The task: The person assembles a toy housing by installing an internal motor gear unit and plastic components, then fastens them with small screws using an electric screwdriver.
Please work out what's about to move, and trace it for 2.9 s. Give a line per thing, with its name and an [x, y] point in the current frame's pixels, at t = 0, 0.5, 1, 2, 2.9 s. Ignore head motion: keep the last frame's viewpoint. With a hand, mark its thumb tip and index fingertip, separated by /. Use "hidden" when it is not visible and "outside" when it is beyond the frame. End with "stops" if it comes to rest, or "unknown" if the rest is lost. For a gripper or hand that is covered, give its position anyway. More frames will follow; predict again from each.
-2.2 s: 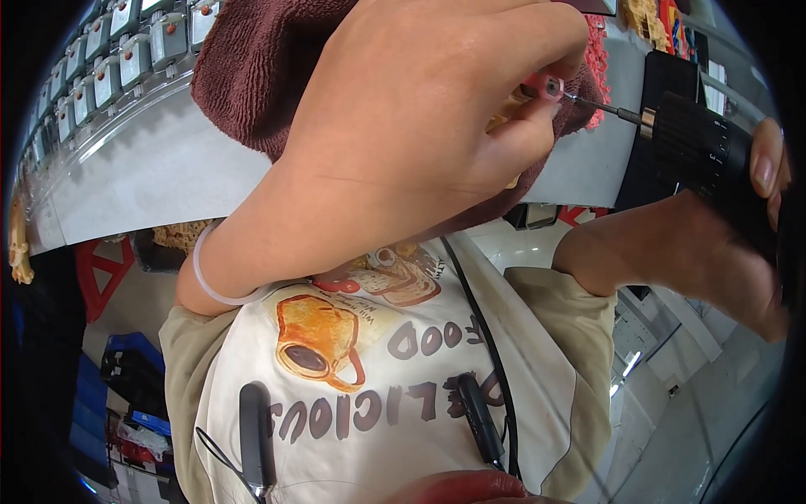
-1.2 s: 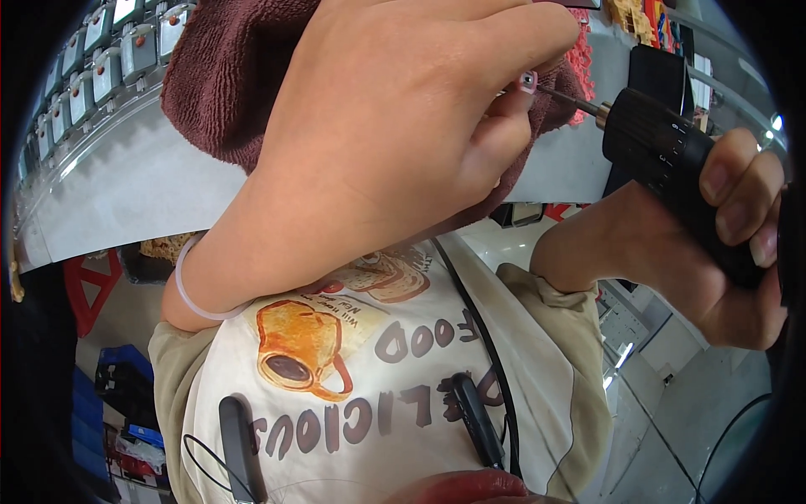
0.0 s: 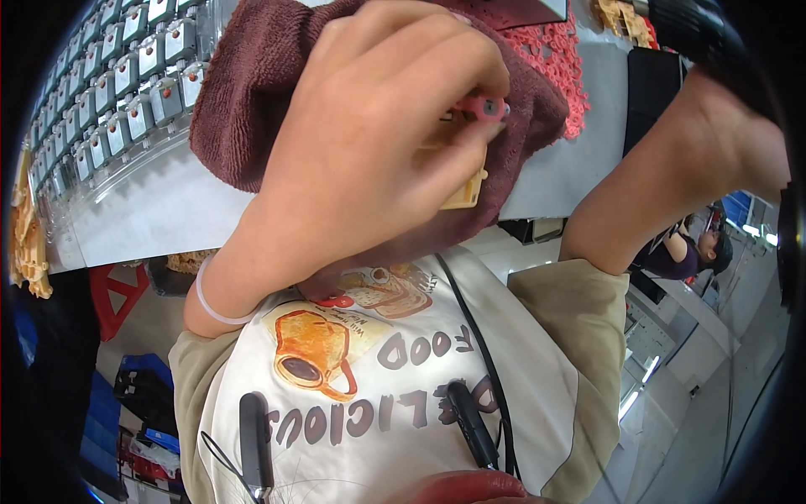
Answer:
black electric screwdriver: hidden hidden hidden [745, 119] [724, 107]
yellow toy housing with pink bracket: [456, 145] [491, 122] [464, 135] [446, 131] [461, 121]
left hand: [454, 109]/[485, 92] [468, 112]/[485, 87] [462, 111]/[478, 87] [430, 126]/[453, 105] [447, 124]/[459, 93]
right hand: [749, 116]/[740, 108] [728, 58]/[721, 53] [717, 38]/[712, 35] [782, 210]/[773, 183] unknown

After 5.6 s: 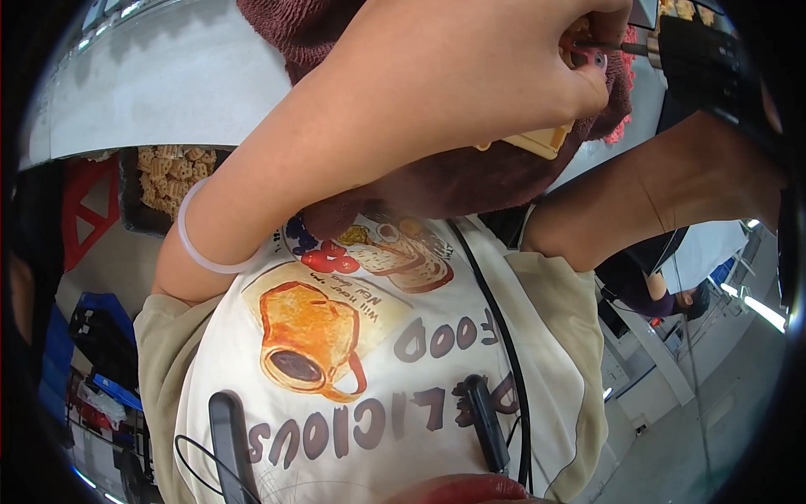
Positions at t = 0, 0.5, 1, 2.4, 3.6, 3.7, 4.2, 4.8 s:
black electric screwdriver: hidden [765, 182] [752, 302] [738, 208] [759, 252] [758, 272] [744, 280] [745, 272]
yellow toy housing with pink bracket: [554, 126] [598, 84] hidden [624, 115] [578, 82] [576, 84] [583, 67] [583, 67]
left hand: [615, 65]/[593, 21] [619, 85]/[627, 35] [619, 82]/[658, 78] [568, 134]/[650, 51] [525, 151]/[650, 49] [512, 142]/[649, 30] [329, 75]/[313, 66] [364, 163]/[349, 139]

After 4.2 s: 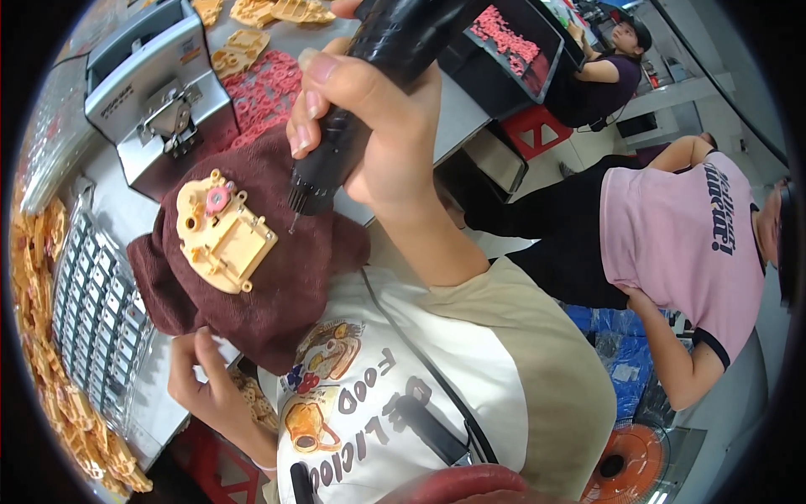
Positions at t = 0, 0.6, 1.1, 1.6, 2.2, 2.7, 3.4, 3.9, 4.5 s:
black electric screwdriver: [378, 69] [306, 122] [289, 120] [287, 126] [326, 186] [376, 87] [311, 54] [292, 91] [270, 82]
yellow toy housing with pink bracket: [223, 233] [223, 233] [223, 233] [223, 233] [223, 233] [223, 233] [238, 243] [251, 235] [250, 224]
left hand: [207, 329]/[203, 331] [253, 334]/[238, 334] [228, 333]/[214, 313] [244, 313]/[224, 296] [252, 309]/[246, 301] [240, 347]/[230, 342] [249, 234]/[195, 182] [264, 244]/[209, 192] [267, 231]/[203, 176]
right hand: [301, 66]/[332, 14] [226, 154]/[242, 78] [205, 195]/[223, 99] [200, 226]/[215, 120] [260, 200]/[241, 157] [346, 45]/[320, 33] [281, 46]/[272, 49] [259, 80]/[253, 87] [273, 46]/[265, 66]

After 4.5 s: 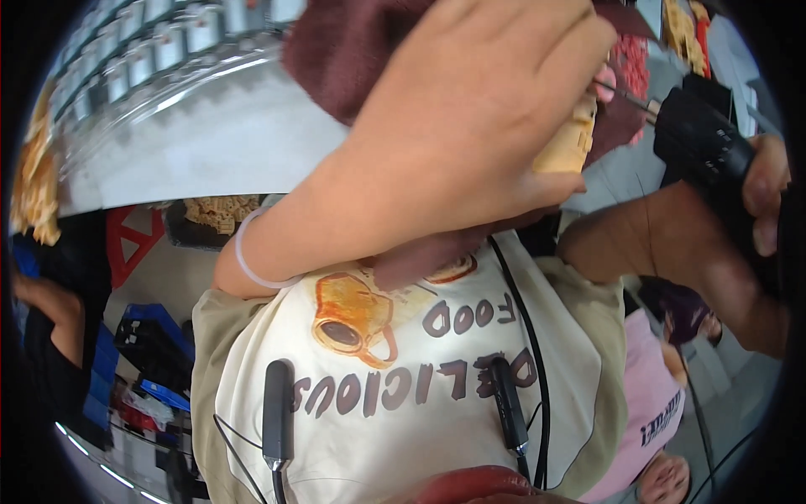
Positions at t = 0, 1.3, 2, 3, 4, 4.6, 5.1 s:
black electric screwdriver: [737, 176] [738, 192] [683, 81] [661, 74] stops
yellow toy housing: hidden hidden hidden [684, 43] [555, 148] [580, 180] [606, 176]
small grey motor: hidden hidden [82, 146] [317, 98] [596, 100] [630, 144] [633, 158]
left hand: [568, 154]/[619, 58] [118, 102]/[92, 103] [58, 188]/[52, 138] [270, 151]/[304, 49] [599, 145]/outside [610, 164]/[645, 167] [587, 237]/[659, 225]
right hand: [777, 279]/[768, 246] [754, 190]/[755, 149] [661, 64]/[675, 53] [692, 51]/[700, 37] [534, 221]/[627, 50] [650, 168]/[698, 122] [635, 103]/[644, 84]

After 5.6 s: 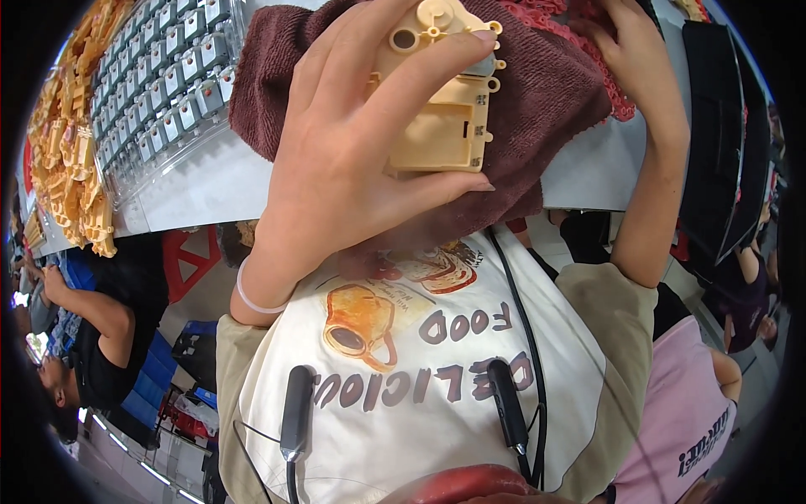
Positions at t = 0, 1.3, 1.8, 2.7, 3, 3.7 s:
yellow toy housing: [438, 98] [448, 99] [463, 102] [444, 98] [444, 105] [441, 106]
pink plastic motor bracket: hidden [531, 2] [582, 9] [472, 42] [458, 54] [479, 62]
left hand: [508, 176]/[558, 67] [483, 189]/[474, 22] [482, 177]/[447, 13] [465, 166]/[433, 2] stops
right hand: [591, 10]/outside [566, 3]/outside [599, 15]/outside [501, 64]/[477, 40] [502, 75]/[482, 45] [487, 81]/[498, 53]

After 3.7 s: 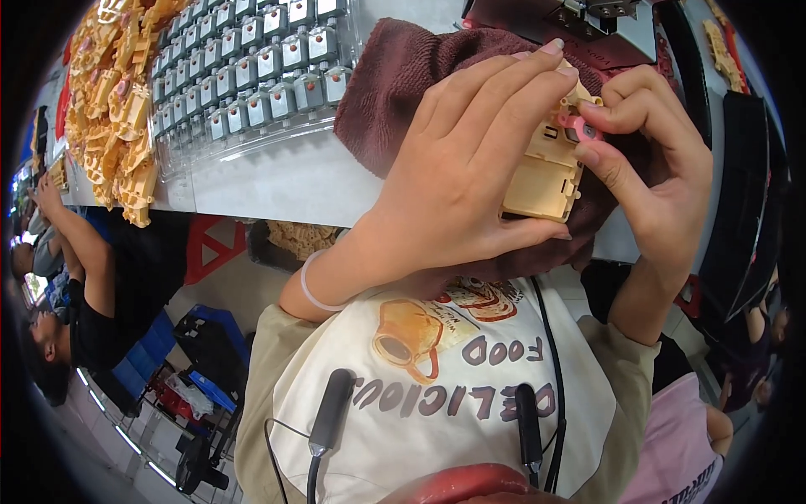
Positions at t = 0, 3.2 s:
left hand: [545, 217]/[569, 75] [602, 141]/[612, 117]

